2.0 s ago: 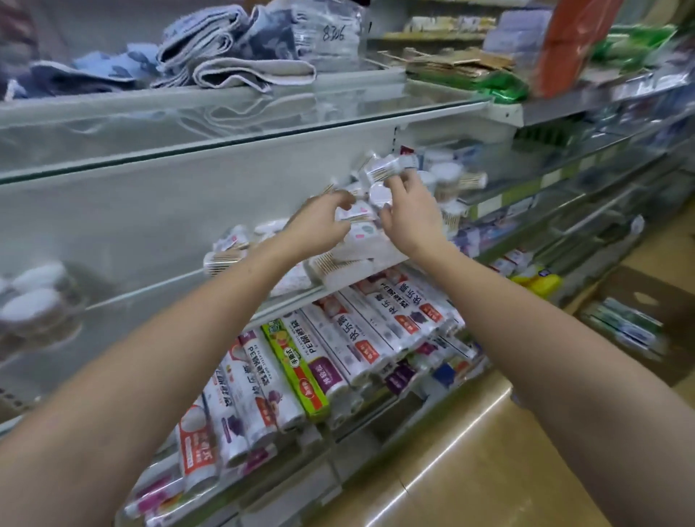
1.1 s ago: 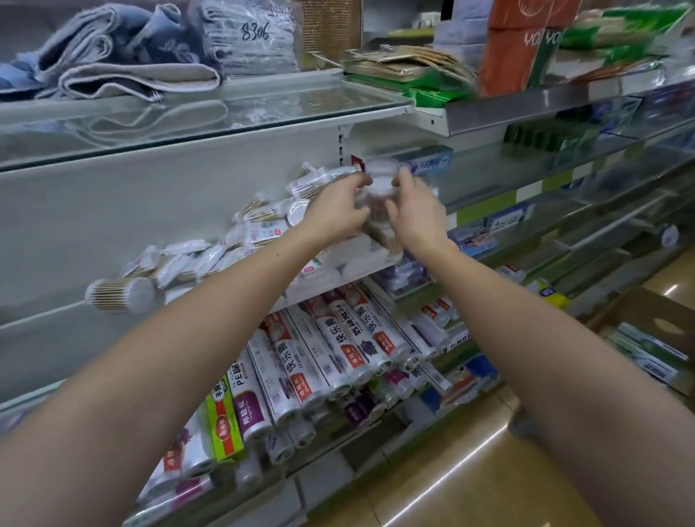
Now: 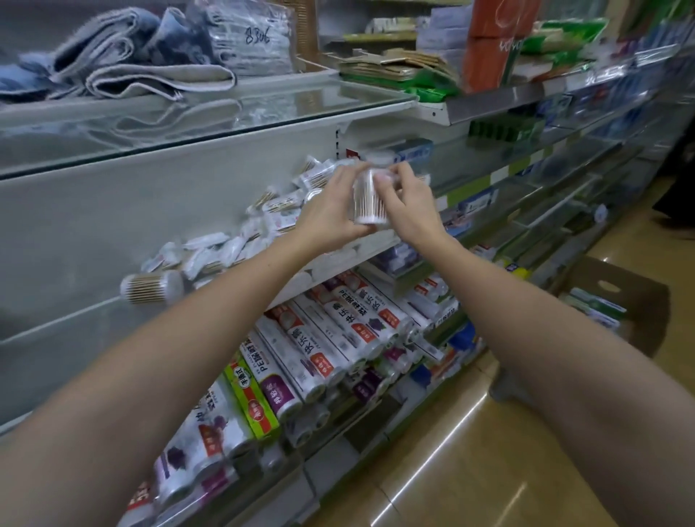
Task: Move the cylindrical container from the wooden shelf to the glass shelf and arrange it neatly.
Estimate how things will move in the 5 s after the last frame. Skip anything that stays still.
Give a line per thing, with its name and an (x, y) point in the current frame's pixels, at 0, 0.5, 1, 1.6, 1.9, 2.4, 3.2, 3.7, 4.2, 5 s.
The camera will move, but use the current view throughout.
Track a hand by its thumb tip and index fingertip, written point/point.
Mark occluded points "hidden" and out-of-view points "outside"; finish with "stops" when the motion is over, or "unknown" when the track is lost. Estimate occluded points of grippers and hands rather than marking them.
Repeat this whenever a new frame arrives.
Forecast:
large clear cotton swab jar: (371, 197) (215, 253) (16, 341) outside outside outside (9, 414) (32, 404) (13, 405) outside
left hand: (383, 229)/(369, 167) (232, 277)/(215, 222) (64, 370)/(9, 311) outside (13, 434)/outside (6, 454)/outside (25, 444)/outside (49, 430)/outside (42, 427)/outside outside
right hand: (376, 171)/(383, 178) (214, 228)/(241, 239) (29, 310)/(62, 322) (56, 357)/(34, 327) (49, 417)/(6, 333) (47, 439)/(6, 361) (66, 421)/(15, 360) (84, 414)/(37, 352) (60, 422)/(17, 352) outside

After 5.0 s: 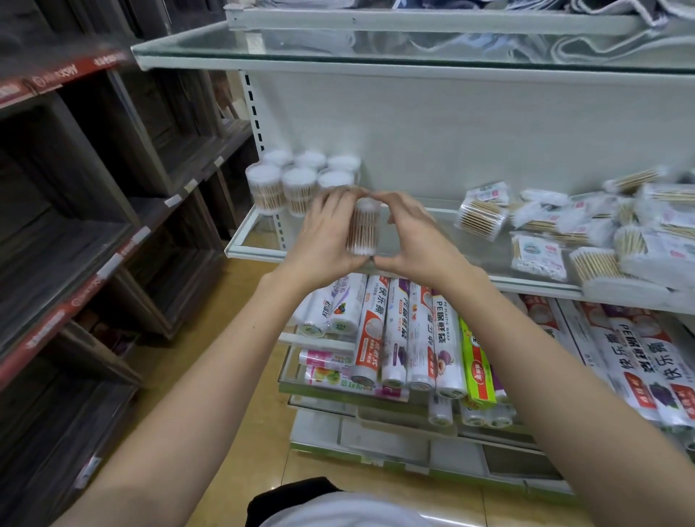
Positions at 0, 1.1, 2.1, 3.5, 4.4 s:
large clear cotton swab jar: (365, 226) (257, 207) stops
left hand: (370, 255)/(362, 195) (256, 205)/(250, 195) (249, 216)/(242, 183) (337, 184)/(350, 179) (673, 212)/outside
right hand: (373, 259)/(371, 196) (261, 223)/(266, 193) (250, 207)/(261, 193) (365, 186)/(367, 192) outside

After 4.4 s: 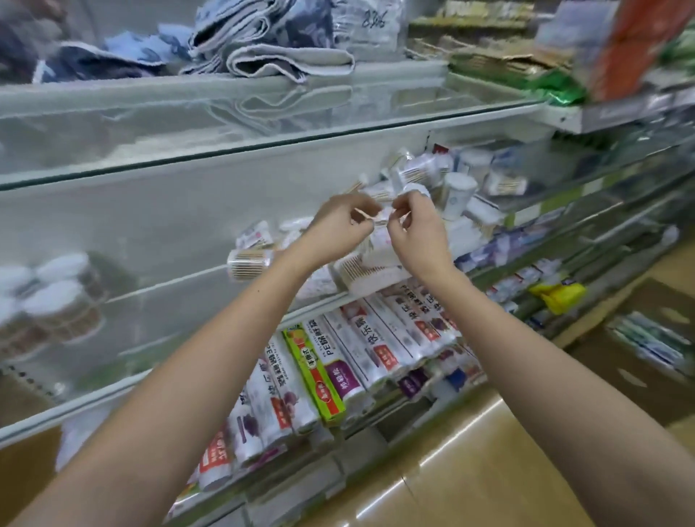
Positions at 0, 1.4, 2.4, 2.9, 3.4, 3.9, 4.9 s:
small white-lidded cotton swab jar: (456, 196) (373, 197) (138, 286) (135, 273) (138, 283) (138, 293) (139, 285)
left hand: (366, 221)/(380, 212) (375, 215)/(333, 216) (167, 316)/(128, 257) (135, 279)/(125, 254) (137, 287)/(134, 258) (141, 307)/(127, 271) (162, 312)/(127, 259)
right hand: (394, 218)/(396, 211) (377, 189)/(359, 189) (164, 291)/(153, 256) (152, 290)/(147, 245) (149, 307)/(138, 262) (164, 294)/(163, 272) (154, 259)/(156, 257)

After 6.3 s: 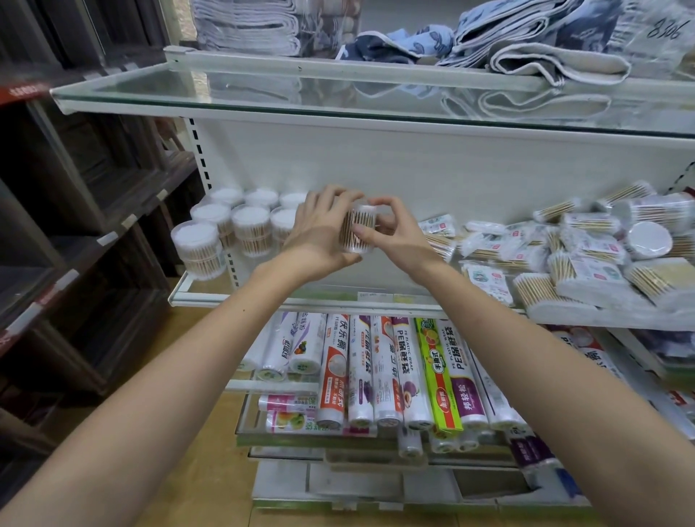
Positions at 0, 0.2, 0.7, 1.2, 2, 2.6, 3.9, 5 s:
small white-lidded cotton swab jar: (358, 227) (359, 235) (356, 235) (338, 217) (334, 218) (332, 212) stops
small white-lidded cotton swab jar: (441, 248) (441, 248) (441, 248) (441, 248) (441, 248) (430, 250) (393, 225) (399, 251)
left hand: (359, 255)/(359, 197) (350, 255)/(359, 218) (341, 236)/(360, 220) (327, 205)/(342, 208) (328, 202)/(342, 208) (401, 235)/(414, 222) (390, 256)/(382, 204) (384, 277)/(389, 227)
right hand: (357, 229)/(368, 210) (361, 242)/(365, 218) (366, 236)/(363, 225) (361, 223)/(346, 206) (363, 222)/(343, 205) (421, 237)/(428, 229) (400, 235)/(398, 231) (403, 278)/(407, 231)

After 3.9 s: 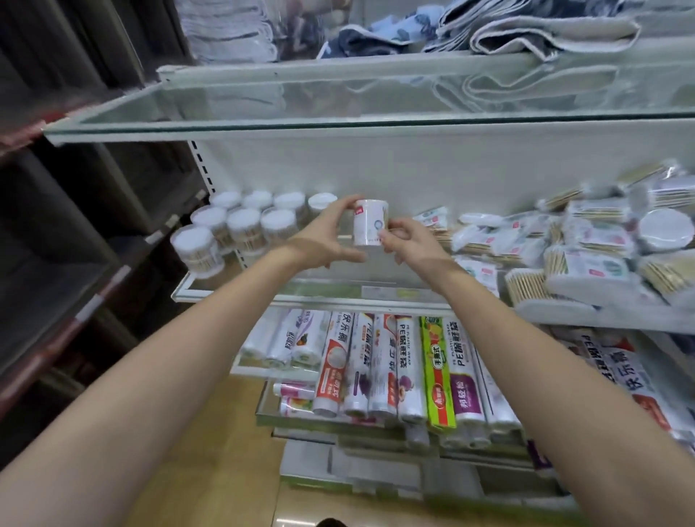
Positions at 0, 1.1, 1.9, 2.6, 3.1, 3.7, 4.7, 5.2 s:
small white-lidded cotton swab jar: (370, 223) (374, 248) (387, 250) (391, 247) (389, 250) (385, 245) (341, 242) (325, 235)
left hand: (367, 255)/(362, 202) (363, 275)/(367, 225) (382, 278)/(380, 226) (385, 274)/(390, 226) (388, 276)/(385, 230) (380, 268)/(378, 225) (337, 266)/(334, 214) (320, 251)/(325, 217)
right hand: (378, 233)/(381, 227) (381, 276)/(386, 229) (394, 276)/(393, 226) (393, 276)/(398, 217) (394, 274)/(391, 227) (389, 274)/(389, 218) (357, 260)/(344, 220) (352, 251)/(335, 219)

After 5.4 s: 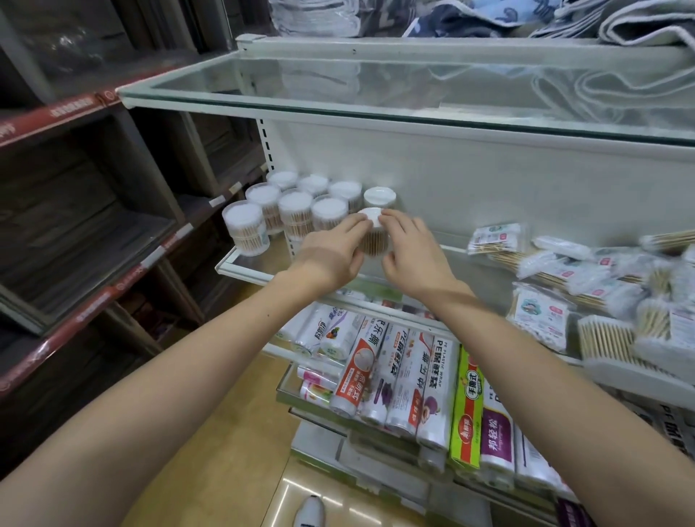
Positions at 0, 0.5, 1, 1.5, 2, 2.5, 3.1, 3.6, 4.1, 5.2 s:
large clear cotton swab jar: outside outside outside outside outside outside (439, 238) (356, 231) (339, 235) (336, 263)
left hand: (359, 249)/(368, 224) (364, 226)/(362, 220) (487, 251)/(491, 250) outside outside outside (449, 241)/(424, 256) (358, 262)/(350, 236) (336, 270)/(322, 226) (329, 294)/(311, 245)
right hand: (394, 254)/(383, 218) (393, 245)/(384, 213) (529, 274)/(526, 258) outside outside outside (449, 227)/(453, 223) (369, 211)/(372, 210) (349, 224)/(365, 224) (353, 241)/(355, 237)

